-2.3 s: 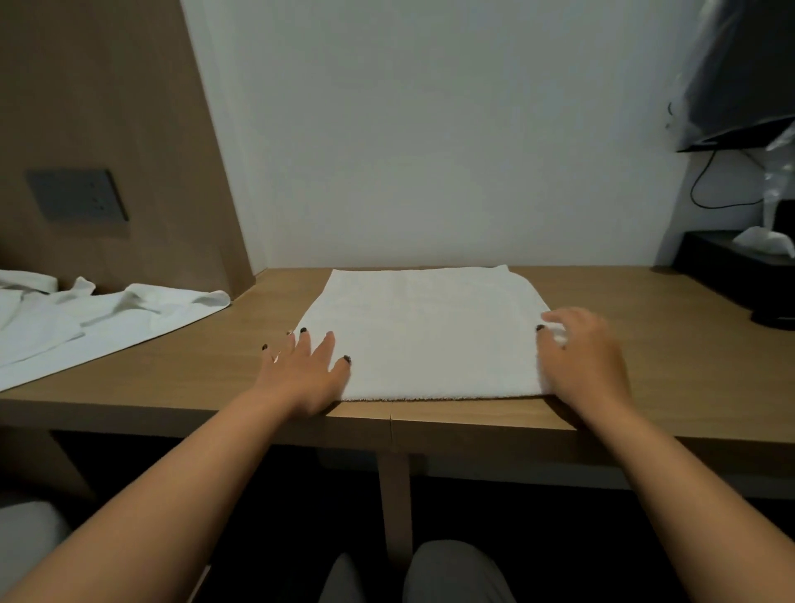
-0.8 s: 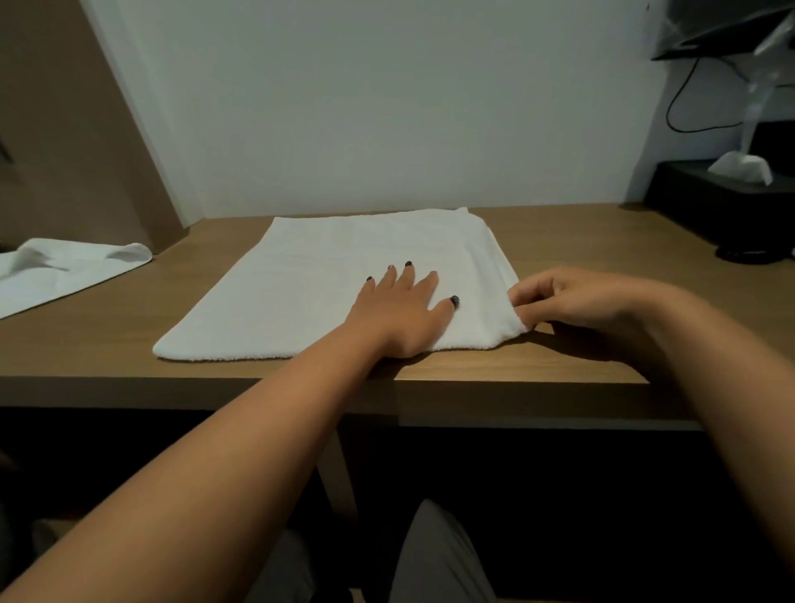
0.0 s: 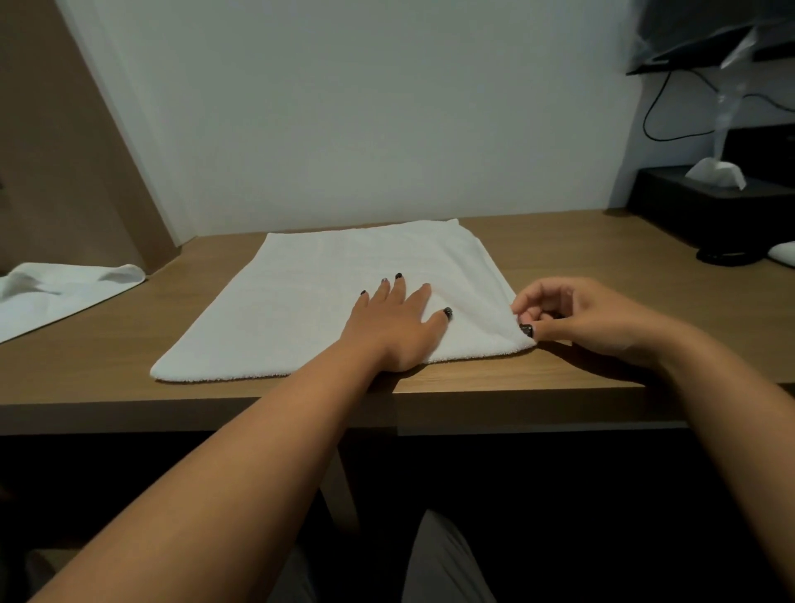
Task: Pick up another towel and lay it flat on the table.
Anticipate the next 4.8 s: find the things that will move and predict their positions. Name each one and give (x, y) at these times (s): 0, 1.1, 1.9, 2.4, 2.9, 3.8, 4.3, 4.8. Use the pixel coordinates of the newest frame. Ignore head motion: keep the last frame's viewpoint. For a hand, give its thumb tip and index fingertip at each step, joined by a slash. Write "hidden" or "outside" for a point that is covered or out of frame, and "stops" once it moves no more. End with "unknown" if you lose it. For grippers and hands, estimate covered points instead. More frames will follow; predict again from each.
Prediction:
white towel: (358, 293) (355, 295) (352, 292) (353, 296) (348, 302) (322, 298) (324, 304) (341, 304)
left hand: (444, 308)/(427, 278) (439, 302)/(427, 278) (410, 310)/(372, 282) (383, 325)/(355, 289) (286, 323)/(238, 301) (242, 299)/(232, 286) (272, 311)/(263, 283) (249, 309)/(245, 270)
right hand: (532, 336)/(512, 319) (525, 259)/(514, 263) (446, 301)/(477, 266) (429, 327)/(470, 295) (346, 321)/(351, 294) (284, 316)/(324, 282) (384, 266)/(382, 248) (391, 291)/(410, 269)

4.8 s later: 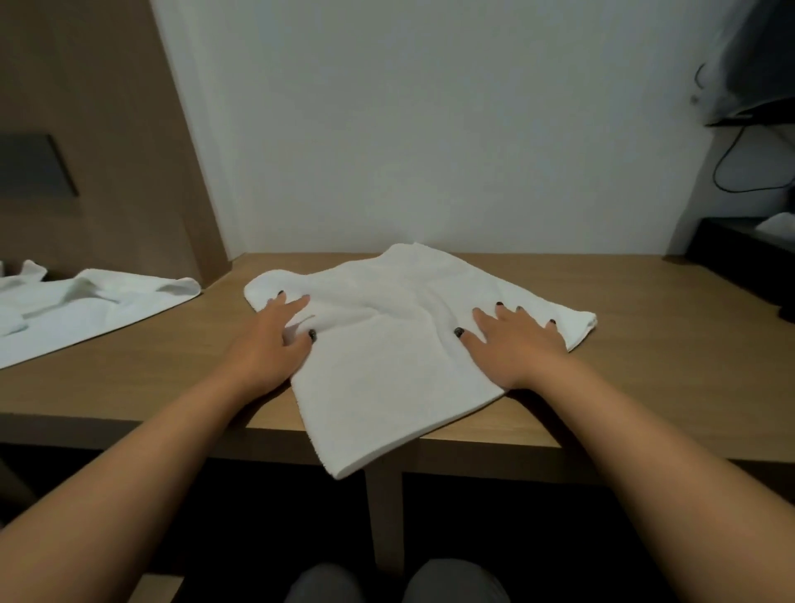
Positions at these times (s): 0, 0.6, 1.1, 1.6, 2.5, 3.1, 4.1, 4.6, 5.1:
white towel: (404, 336) (447, 334) (446, 323) (446, 323) (442, 323) (453, 328) (438, 334) stops
left hand: (311, 333)/(308, 292) (403, 343)/(368, 306) (375, 326)/(368, 298) (395, 380)/(379, 342) (508, 396)/(498, 358) (502, 396)/(507, 389) (396, 325)/(366, 300) (399, 292)/(389, 298) (386, 291)/(358, 274)
right hand: (459, 326)/(474, 304) (474, 342)/(491, 311) (470, 317)/(480, 326) (550, 379)/(537, 344) (635, 386)/(618, 377) (662, 408)/(634, 398) (478, 311)/(497, 286) (438, 278)/(427, 265) (473, 278)/(493, 261)

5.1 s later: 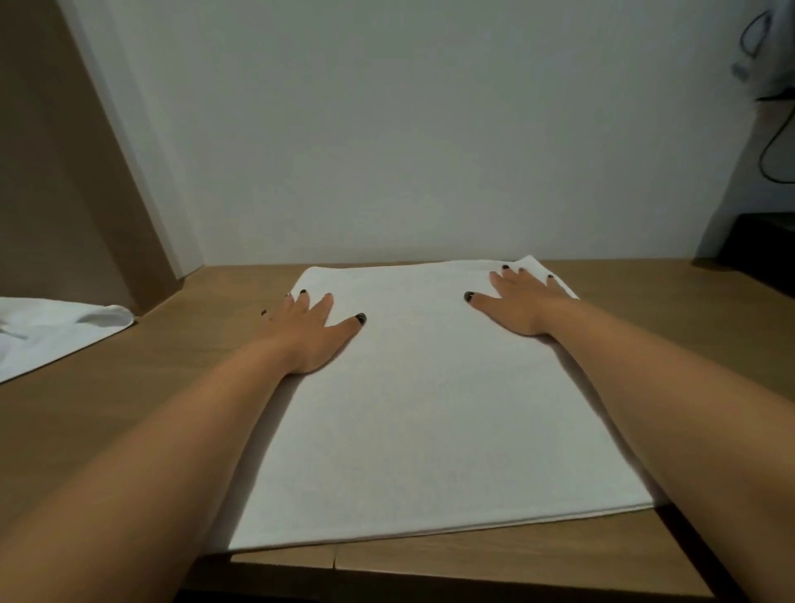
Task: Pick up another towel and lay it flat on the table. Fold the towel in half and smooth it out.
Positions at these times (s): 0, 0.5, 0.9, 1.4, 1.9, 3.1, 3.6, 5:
white towel: (425, 379) (425, 379) (438, 403) (443, 477) (462, 462) (473, 398) (470, 388) (465, 293)
left hand: (361, 316)/(330, 292) (348, 312)/(333, 291) (339, 432)/(346, 363) outside/(251, 501) (198, 602)/(253, 532) (324, 304)/(317, 322) (340, 309)/(325, 327) outside/(17, 141)
right hand: (469, 296)/(493, 272) (488, 287)/(520, 269) (427, 402)/(433, 346) (685, 523)/(608, 391) (760, 581)/(739, 528) (629, 321)/(639, 337) (599, 330)/(603, 330) outside

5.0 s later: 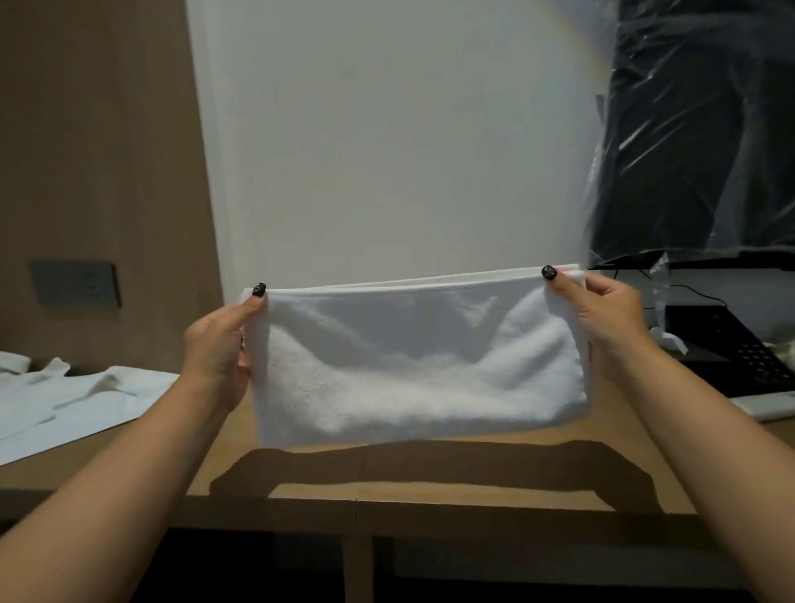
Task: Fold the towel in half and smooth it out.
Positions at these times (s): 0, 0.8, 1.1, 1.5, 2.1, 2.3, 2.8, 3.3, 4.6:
white towel: (417, 358) (420, 431) (401, 445) (401, 445) (406, 439) (406, 439) (406, 439) (406, 439) (420, 456)
left hand: (266, 292)/(266, 302) (294, 358)/(290, 357) (298, 392)/(297, 411) (304, 391)/(295, 418) (353, 436)/(342, 412) (339, 440)/(318, 414) (379, 421)/(366, 405) (359, 412)/(326, 395) (297, 444)/(287, 453)
right hand: (544, 271)/(545, 282) (521, 329)/(542, 362) (484, 371)/(498, 383) (481, 378)/(495, 382) (392, 433)/(401, 409) (453, 426)/(470, 401) (408, 420)/(395, 413) (455, 404)/(476, 388) (514, 426)/(520, 441)

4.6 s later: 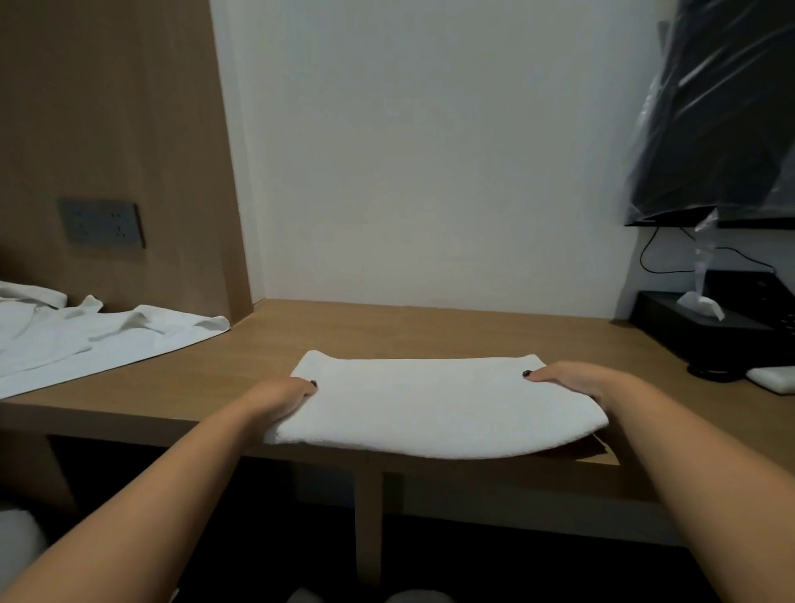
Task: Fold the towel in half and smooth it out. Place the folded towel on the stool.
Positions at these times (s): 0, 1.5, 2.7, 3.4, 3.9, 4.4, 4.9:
white towel: (432, 403) (438, 372) (291, 208) outside hidden hidden hidden
left hand: (313, 384)/(304, 392) (396, 283)/(381, 288) (174, 165)/(167, 179) outside unknown
right hand: (529, 380)/(534, 395) (463, 295)/(480, 301) (311, 159)/(328, 164) outside unknown

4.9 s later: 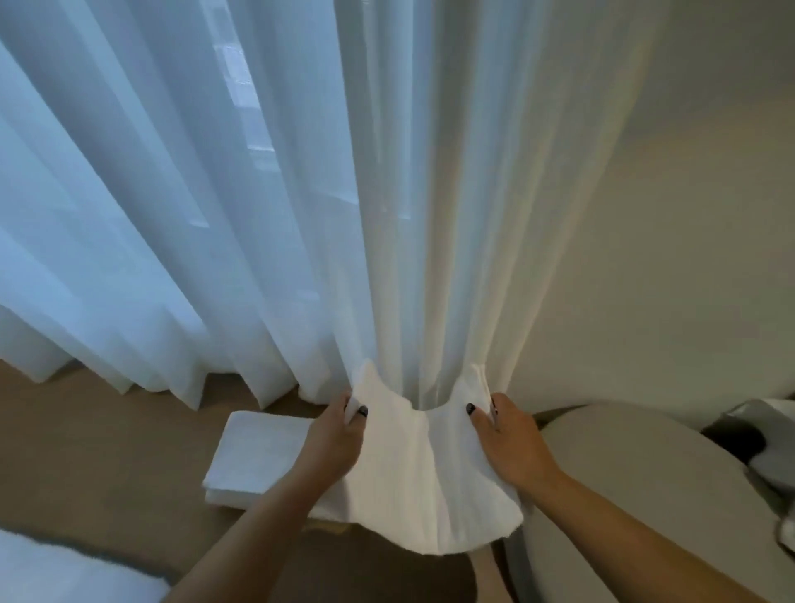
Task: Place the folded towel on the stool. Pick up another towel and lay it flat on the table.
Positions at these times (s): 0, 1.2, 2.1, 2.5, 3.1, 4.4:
white towel: (422, 472) (287, 452) stops
left hand: (359, 408)/(364, 410) (218, 425)/(220, 432) (262, 433)/(260, 411) (290, 449)/(291, 424) (272, 448)/(268, 420) (371, 425)/(370, 394)
right hand: (472, 402)/(484, 428) (361, 436)/(358, 443) (348, 449)/(352, 418) (304, 449)/(322, 424) (328, 452)/(351, 427) (426, 443)/(448, 414)

